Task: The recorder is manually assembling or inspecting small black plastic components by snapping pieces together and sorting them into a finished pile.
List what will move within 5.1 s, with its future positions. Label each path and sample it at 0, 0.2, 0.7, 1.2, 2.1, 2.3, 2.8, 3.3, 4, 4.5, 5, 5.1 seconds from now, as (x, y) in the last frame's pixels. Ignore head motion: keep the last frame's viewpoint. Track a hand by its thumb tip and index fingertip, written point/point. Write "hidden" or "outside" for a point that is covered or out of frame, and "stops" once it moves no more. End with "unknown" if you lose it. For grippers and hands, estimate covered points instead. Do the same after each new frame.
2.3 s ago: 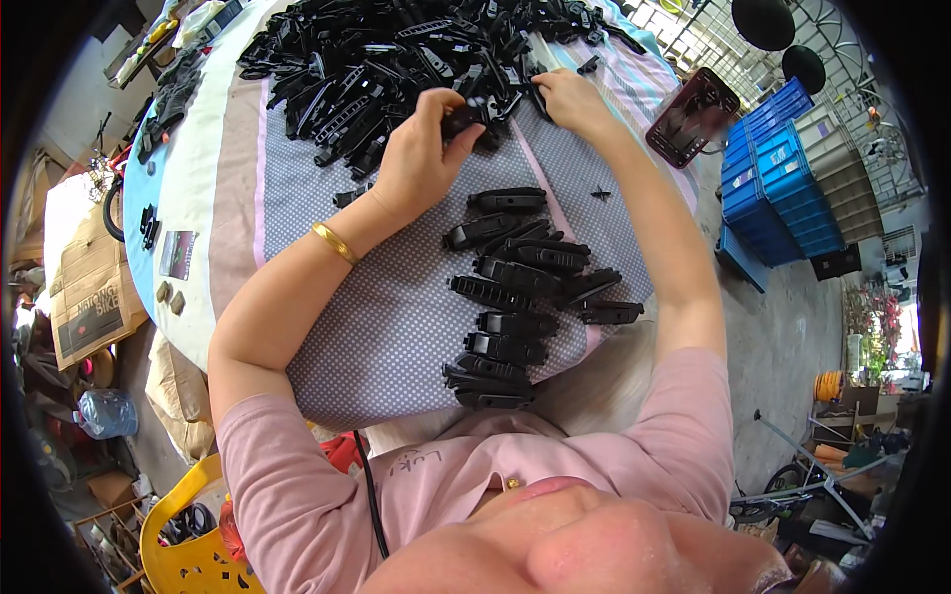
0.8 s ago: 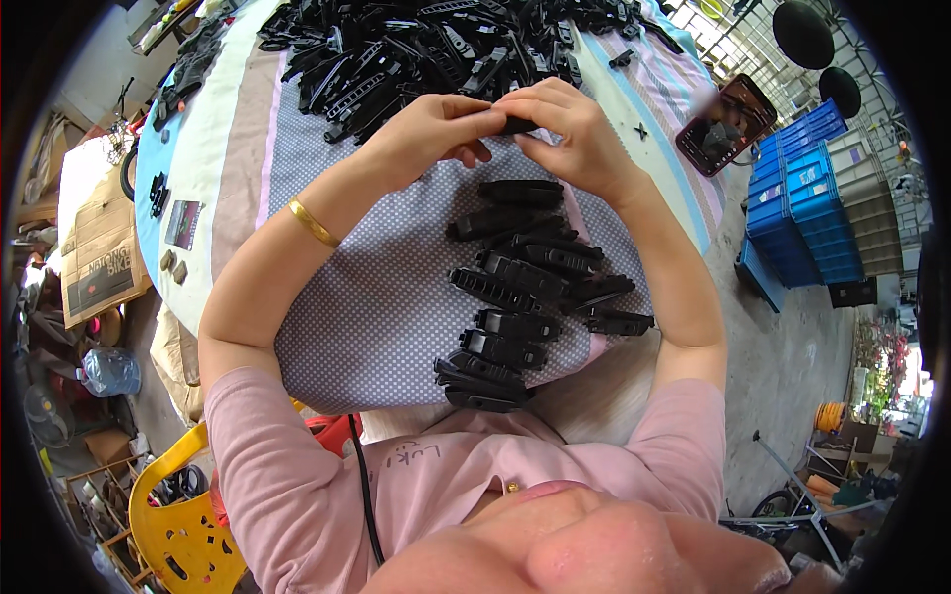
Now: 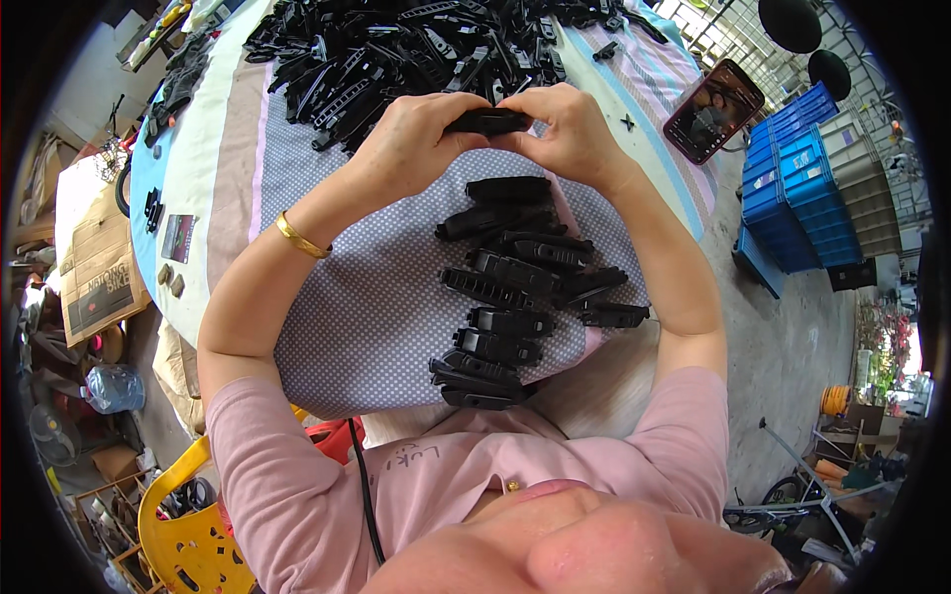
black plastic clip: (487, 122) (486, 121) (520, 188) (520, 201) (512, 202) stops
black plastic clip: hidden hidden hidden (598, 68) (476, 88) (465, 97) (489, 130) (488, 120) (472, 118) (442, 79) (446, 91) (449, 92)
black plastic clip cover: hidden hidden hidden hidden (514, 68) (499, 80) (495, 71) (509, 105) (493, 106) (499, 104) (508, 91) (506, 93)
left hand: (472, 141)/(482, 106) (475, 144)/(481, 111) (508, 213)/(526, 177) (518, 193)/(525, 205) (489, 130)/(471, 81) (487, 128)/(485, 93) (494, 139)/(506, 138) (486, 130)/(498, 122) (487, 138)/(485, 117) (459, 96)/(443, 73) (463, 110)/(461, 84) (465, 111)/(464, 87)
right hand: (493, 146)/(500, 111) (506, 122)/(506, 103) (534, 86)/(561, 55) (590, 56)/(583, 35) (492, 69)/(483, 62) (471, 85)/(463, 75) (524, 67)/(508, 57) (501, 95)/(495, 77) (475, 133)/(475, 96) (485, 124)/(478, 103) (504, 101)/(494, 69) (500, 110)/(486, 77)

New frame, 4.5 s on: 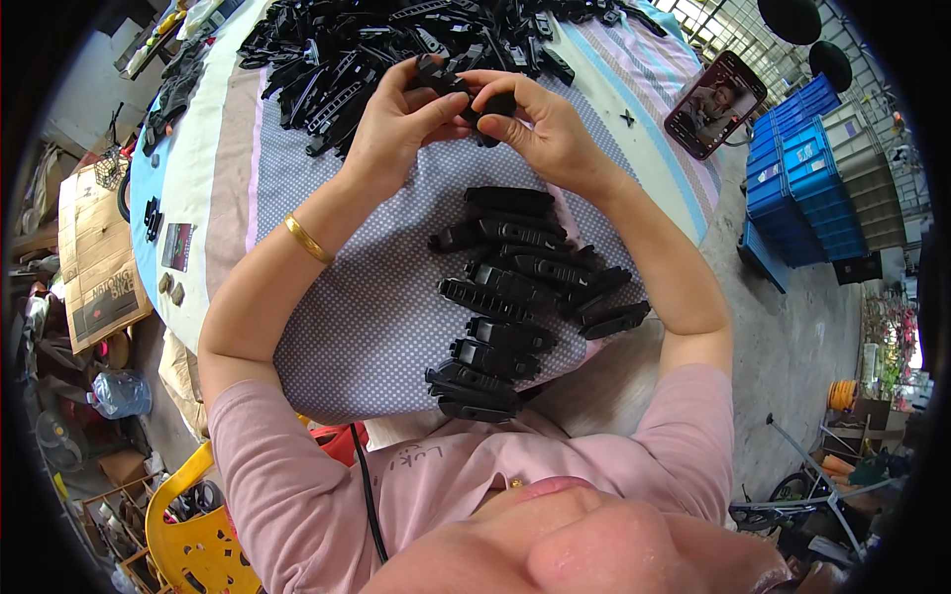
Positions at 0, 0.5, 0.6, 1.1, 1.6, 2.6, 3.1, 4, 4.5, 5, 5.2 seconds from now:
black plastic clip: (434, 79) (438, 91) (441, 92) (482, 106) (483, 104) (511, 188) (499, 188) stops
black plastic clip: hidden hidden hidden hidden hidden hidden (459, 103) (432, 157) (441, 157) (423, 142) (414, 129)
black plastic clip cover: hidden hidden hidden hidden hidden hidden hidden (551, 65) (561, 60) (443, 99) (426, 129)
black plastic clip: hidden hidden hidden hidden hidden hidden hidden (478, 128) (459, 139) stops
left hand: (453, 96)/(436, 73) (458, 109)/(455, 83) (460, 111)/(458, 86) (475, 125)/(473, 89) (464, 113)/(467, 80) (503, 188)/(514, 170) (472, 110)/(472, 109) (435, 160)/(444, 138) (438, 174)/(445, 139) (422, 150)/(427, 124) (417, 144)/(420, 125)
right hand: (479, 124)/(472, 102) (499, 100)/(488, 66) (494, 109)/(480, 75) (485, 115)/(480, 95) (484, 134)/(484, 80) (541, 81)/(524, 51) (488, 120)/(484, 71) (487, 133)/(483, 111) (555, 63)/(561, 41) (466, 111)/(448, 85) (443, 147)/(424, 121)

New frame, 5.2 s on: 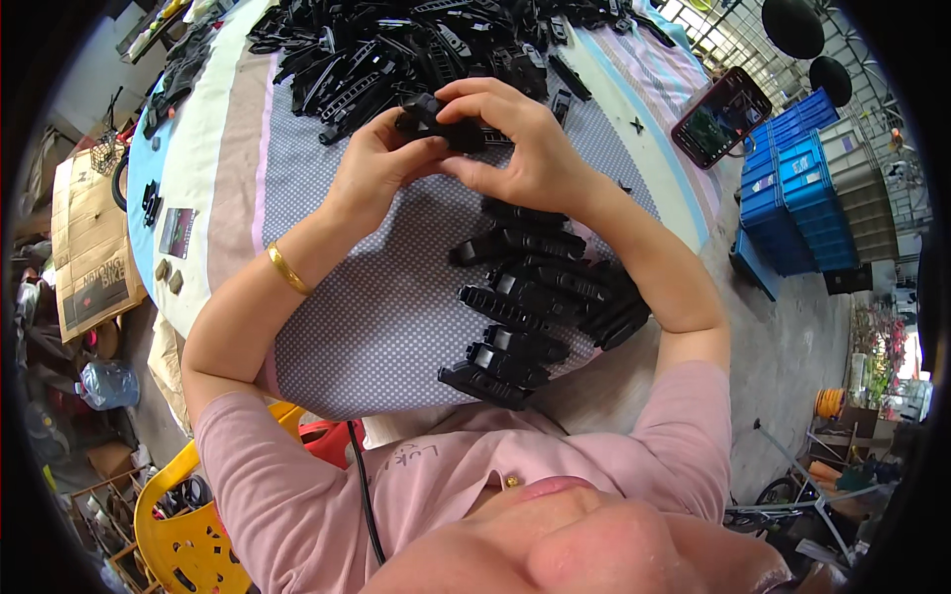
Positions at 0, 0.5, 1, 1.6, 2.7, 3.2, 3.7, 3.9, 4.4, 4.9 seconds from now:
black plastic clip: (434, 125) (443, 129) (454, 128) (461, 135) hidden hidden hidden hidden hidden hidden
bunch of black plastic clips: (519, 304) (519, 304) (519, 304) (519, 304) (560, 374) hidden hidden hidden hidden hidden
black plastic clip: (478, 137) (478, 137) (478, 137) (478, 137) (478, 137) (478, 137) (478, 137) (478, 137) (478, 137) (472, 169)
left hand: (435, 139)/(437, 121) (436, 139)/(438, 108) (444, 149)/(439, 101) (451, 157)/(456, 114) (503, 431)/(564, 346) (515, 388)/(546, 363) (508, 387)/(542, 362) (495, 354)/(517, 331) (460, 180)/(460, 129) (453, 175)/(464, 146)
right hand: (463, 144)/(447, 117) (461, 150)/(448, 115) (468, 151)/(475, 122) (478, 166)/(475, 120) (613, 346)/(572, 294) (202, 512)/(254, 512) (370, 502)/(318, 469) (469, 170)/(439, 132) (513, 78)/(521, 63) (515, 99)/(516, 86)

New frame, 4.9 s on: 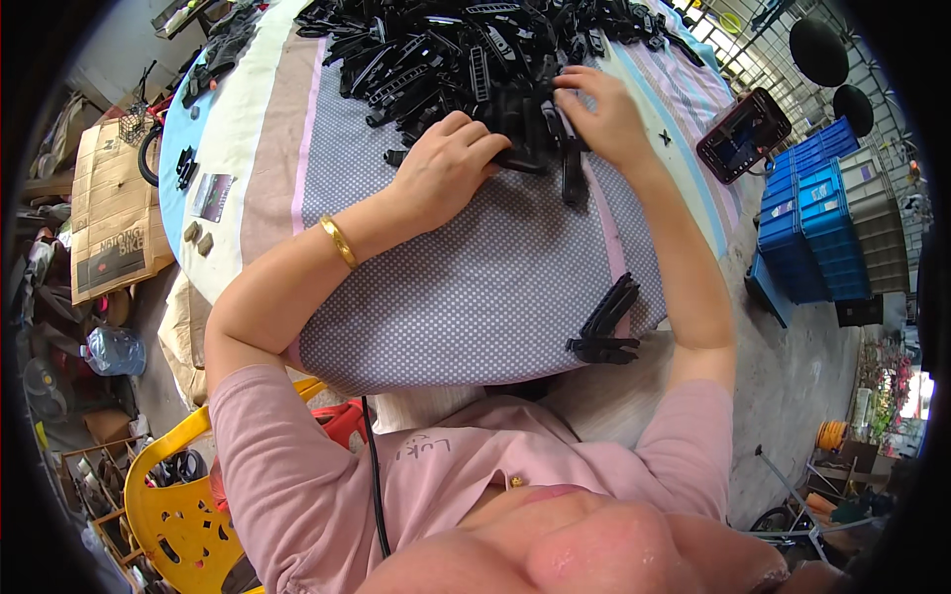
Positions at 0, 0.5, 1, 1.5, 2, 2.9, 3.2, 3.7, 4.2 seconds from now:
black plastic clip: (513, 162) (474, 116) (485, 124) (498, 143) (516, 155) (525, 237) (528, 267) stops
black plastic clip cover: (553, 111) (552, 127) (524, 124) (514, 141) hidden hidden hidden hidden hidden
black plastic clip: hidden hidden hidden hidden hidden (558, 156) (509, 159) (508, 153) (506, 176)
black plastic clip cover: hidden hidden hidden hidden hidden hidden hidden (562, 81) (602, 113)
left hand: (493, 167)/(506, 140) (477, 119)/(494, 111) (480, 127)/(494, 117) (500, 152)/(498, 136) (483, 172)/(493, 136) (504, 255)/(526, 221) (518, 250)/(537, 207) (504, 194)/(502, 172) (483, 182)/(497, 158)
right hand: (556, 102)/(556, 91) (552, 130)/(555, 100) (548, 128)/(528, 106) (526, 151)/(512, 125) (517, 176)/(519, 117) (565, 182)/(574, 139) (518, 162)/(507, 130) (558, 89)/(558, 73) (593, 110)/(598, 84)

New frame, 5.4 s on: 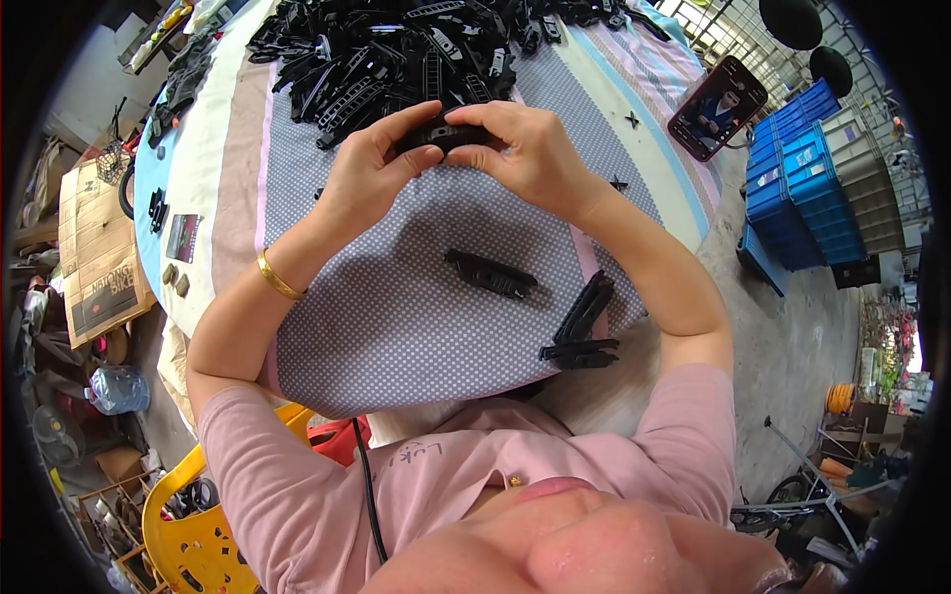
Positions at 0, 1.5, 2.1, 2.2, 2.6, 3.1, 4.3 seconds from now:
black plastic clip: (446, 138) (493, 244) stops
black plastic clip: hidden (446, 146) (438, 150) (438, 151) (436, 149) (443, 164) (495, 228)
black plastic clip cover: hidden hidden (528, 82) (528, 81) (480, 116) (466, 150) hidden
left hand: (434, 154)/(433, 109) (454, 151)/(463, 137) (451, 159)/(453, 131) (444, 152)/(450, 128) (438, 141)/(452, 133) (435, 134)/(452, 159) (485, 235)/(502, 198)
right hand: (453, 158)/(449, 114) (462, 139)/(447, 105) (523, 91)/(522, 70) (530, 93)/(524, 68) (500, 109)/(482, 87) (474, 157)/(461, 139) (557, 50)/(542, 34)

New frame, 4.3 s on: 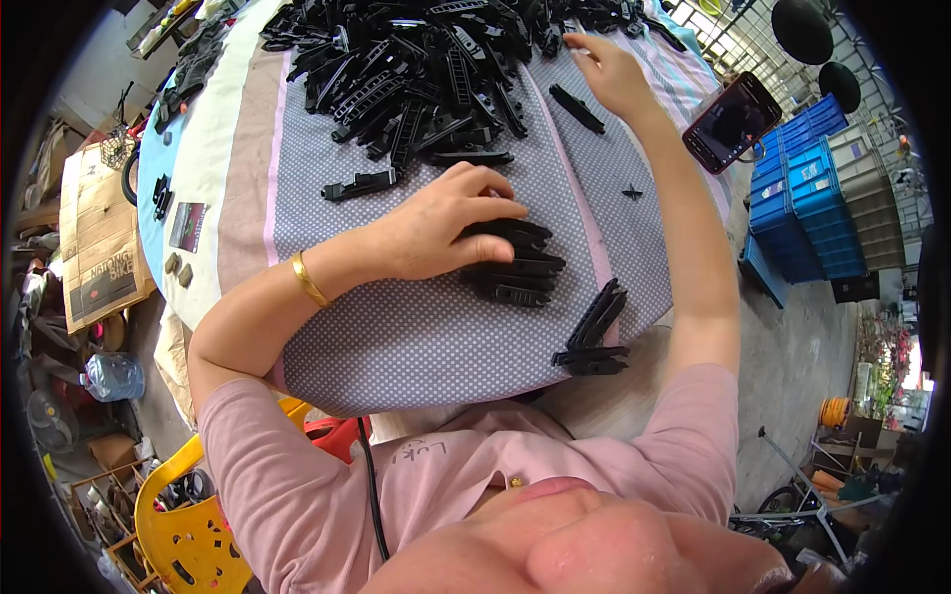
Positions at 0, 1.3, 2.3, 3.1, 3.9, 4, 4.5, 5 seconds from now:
black plastic clip: hidden (438, 129) (430, 140) (449, 133) (460, 143) (474, 143) (472, 151) (507, 217)
black plastic clip cover: (574, 36) (468, 121) (473, 129) (472, 126) (484, 146) hidden hidden hidden
left hand: (497, 239)/(516, 202) (440, 134)/(458, 113) (413, 121)/(441, 105) (439, 132)/(459, 110) (453, 158)/(454, 117) (453, 159)/(454, 119) (457, 167)/(465, 126) (488, 228)/(498, 197)
right hand: (572, 55)/(557, 38) (456, 139)/(461, 97) (480, 137)/(458, 111) (491, 131)/(479, 111) (476, 162)/(480, 118) (476, 164)/(482, 111) (483, 179)/(486, 141) (519, 42)/(521, 21)

